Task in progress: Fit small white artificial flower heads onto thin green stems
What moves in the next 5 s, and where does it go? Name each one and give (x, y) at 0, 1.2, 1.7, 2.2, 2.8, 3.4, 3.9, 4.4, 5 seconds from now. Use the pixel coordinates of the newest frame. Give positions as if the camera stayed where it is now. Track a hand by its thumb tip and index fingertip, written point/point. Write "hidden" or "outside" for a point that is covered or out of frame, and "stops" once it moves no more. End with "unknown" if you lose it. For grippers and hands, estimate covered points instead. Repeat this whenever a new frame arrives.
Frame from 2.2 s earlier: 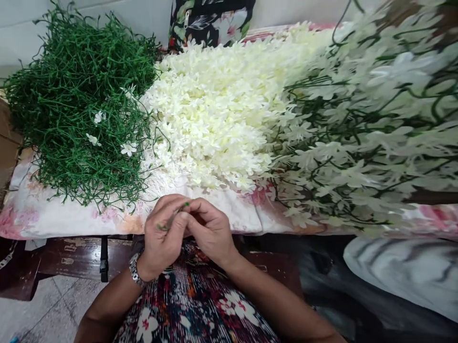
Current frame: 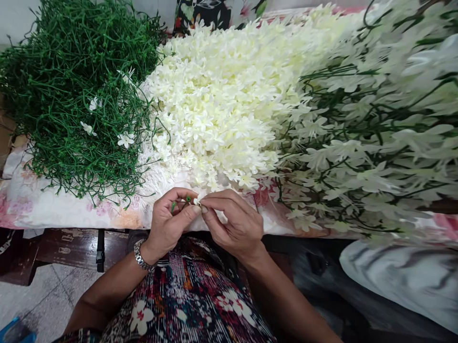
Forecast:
thin green stem: (181, 202) (154, 214) (132, 215) (136, 212) (150, 219) (152, 220) (152, 220) (159, 227) (171, 230)
small white flower head: (198, 201) (169, 212) (146, 211) (150, 207) (164, 213) (167, 218) (168, 219) (179, 225) (180, 223)
left hand: (200, 208)/(195, 199) (167, 217)/(167, 207) (144, 215)/(143, 207) (147, 212)/(148, 203) (157, 219)/(164, 209) (160, 219)/(167, 214) (163, 222)/(165, 219) (167, 225)/(176, 219) (166, 227)/(178, 225)
right hand: (205, 210)/(201, 207) (217, 199)/(213, 197) (169, 198)/(171, 200) (174, 197)/(176, 202) (172, 215)/(175, 221) (174, 220)/(173, 226) (173, 225)/(169, 225) (184, 226)/(179, 228) (187, 226)/(182, 227)

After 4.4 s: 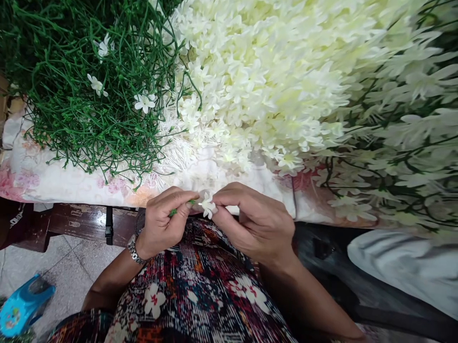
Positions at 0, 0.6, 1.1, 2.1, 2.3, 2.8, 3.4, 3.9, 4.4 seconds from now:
thin green stem: (182, 207) (193, 210) (195, 217) (188, 210) (186, 211) (192, 207) (174, 207) (173, 189) (165, 190)
small white flower head: (208, 206) (205, 204) (204, 206) (204, 204) (204, 204) (205, 199) (220, 206) (177, 246) (165, 245)
left hand: (190, 205)/(203, 199) (188, 207)/(202, 206) (189, 213)/(197, 215) (194, 207)/(203, 204) (194, 207)/(203, 206) (193, 203)/(205, 203) (184, 196)/(198, 188) (182, 186)/(187, 183) (183, 186)/(188, 182)
right hand: (214, 207)/(209, 209) (214, 207)/(209, 208) (211, 210)/(205, 212) (210, 209)/(205, 208) (212, 210)/(206, 209) (211, 204)/(207, 205) (224, 209)/(221, 212) (240, 173)/(237, 171) (247, 158)/(244, 153)

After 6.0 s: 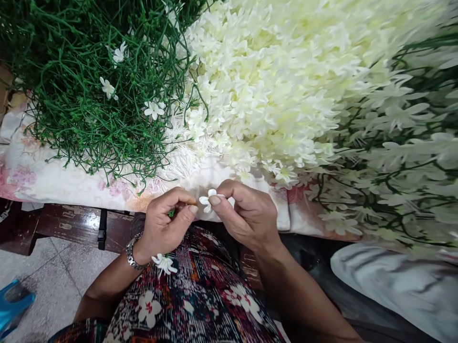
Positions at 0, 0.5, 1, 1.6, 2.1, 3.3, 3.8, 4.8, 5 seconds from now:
thin green stem: (174, 212) (174, 210) (158, 204) (145, 205) (145, 205) (155, 203) (155, 209) (160, 212) (160, 211)
small white flower head: (164, 264) (161, 263) (153, 257) (144, 257) (143, 255) (153, 258) (150, 259) (152, 258) (154, 258)
small white flower head: (208, 200) (206, 207) (189, 205) (176, 199) (175, 198) (186, 196) (186, 198) (195, 203) (193, 204)
thin white stamen: hidden hidden hidden hidden hidden (204, 196) (195, 199) (204, 207) (203, 209)
left hand: (197, 208)/(198, 211) (200, 208)/(203, 213) (178, 202)/(186, 205) (164, 199)/(169, 203) (162, 200)/(167, 203) (173, 200)/(179, 205) (177, 202)/(182, 205) (191, 205)/(192, 203) (192, 205)/(191, 201)
right hand: (212, 199)/(217, 207) (211, 206)/(213, 216) (255, 178)/(253, 177) (195, 179)/(192, 180) (186, 176)/(185, 183) (202, 198)/(201, 197) (193, 202)/(190, 199) (201, 207)/(199, 205) (199, 209)/(199, 208)

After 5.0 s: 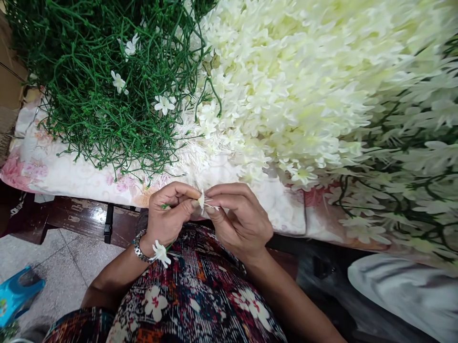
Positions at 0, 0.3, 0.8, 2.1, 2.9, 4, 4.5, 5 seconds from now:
thin green stem: (167, 207) (170, 205) (178, 212) hidden (222, 208) (208, 211) stops
small white flower head: (160, 253) (160, 253) (169, 259) (229, 262) (235, 254) (181, 261) (181, 257) (182, 256)
small white flower head: (202, 201) (204, 201) (210, 206) (229, 211) (230, 208) (216, 212) (212, 212) (210, 211)
thin white stamen: (213, 207) (215, 205) (221, 206) (240, 210) (242, 206) (227, 211) (224, 211) (221, 209)
left hand: (200, 202)/(199, 199) (203, 202)/(204, 202) (206, 206)/(211, 207) (217, 215)/(237, 195) (220, 208)/(232, 206) (206, 208)/(214, 214) (203, 208)/(211, 215) (202, 207)/(208, 214)
right hand: (208, 207)/(208, 205) (210, 206)/(210, 204) (211, 208)/(213, 199) (234, 215)/(235, 213) (232, 211)/(233, 209) (224, 214)/(223, 214) (217, 213)/(217, 213) (214, 213)/(212, 212)

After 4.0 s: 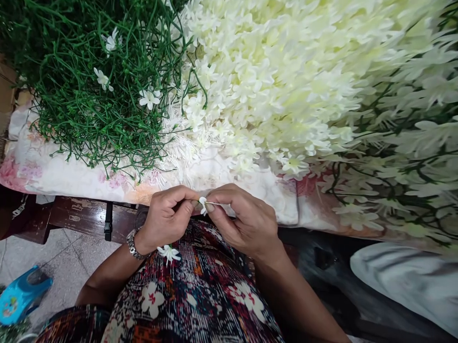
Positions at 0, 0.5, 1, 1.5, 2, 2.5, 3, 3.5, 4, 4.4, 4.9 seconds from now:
small white flower head: (169, 253) (170, 250) (171, 249) (175, 252) (180, 254) (175, 253) (176, 253) (194, 249) (202, 247) (212, 233) (209, 240)
small white flower head: (203, 205) (200, 205) (198, 204) (202, 199) (202, 199) (200, 199) (197, 197) (200, 199) (202, 204) (206, 201) (205, 197)
right hand: (211, 207)/(208, 207) (205, 207)/(204, 206) (203, 206)/(200, 205) (207, 202)/(206, 200) (207, 203)/(205, 202) (205, 202)/(201, 201) (202, 201)/(197, 199) (204, 202)/(200, 201) (211, 211)/(210, 203) (214, 208)/(210, 206) (211, 202)/(209, 201)

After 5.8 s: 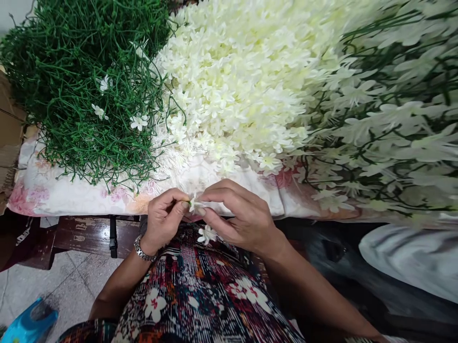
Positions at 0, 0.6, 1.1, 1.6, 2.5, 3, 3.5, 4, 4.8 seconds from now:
thin green stem: (188, 203) (182, 207) (187, 209) (189, 208) (180, 229) (187, 227) (190, 212) stops
small white flower head: (207, 234) (187, 252) (192, 246) (195, 243) (187, 249) (194, 253) (195, 247) (194, 247) (200, 226)
small white flower head: (194, 203) (190, 207) (193, 207) (193, 205) (187, 206) (191, 214) (195, 214) (194, 216) (194, 210)
left hand: (188, 204)/(188, 206) (187, 206)/(189, 209) (187, 206)/(190, 212) (188, 206)/(191, 214) (183, 206)/(185, 208) (189, 212)/(189, 217) (189, 210)/(190, 220) (189, 211)/(192, 221) (186, 211)/(190, 212)
right hand: (203, 209)/(201, 203) (202, 211)/(196, 206) (200, 208)/(198, 211) (201, 207)/(197, 210) (207, 212)/(201, 200) (199, 216)/(191, 210) (202, 213)/(195, 213) (201, 214)/(193, 214) (202, 214)/(198, 213)

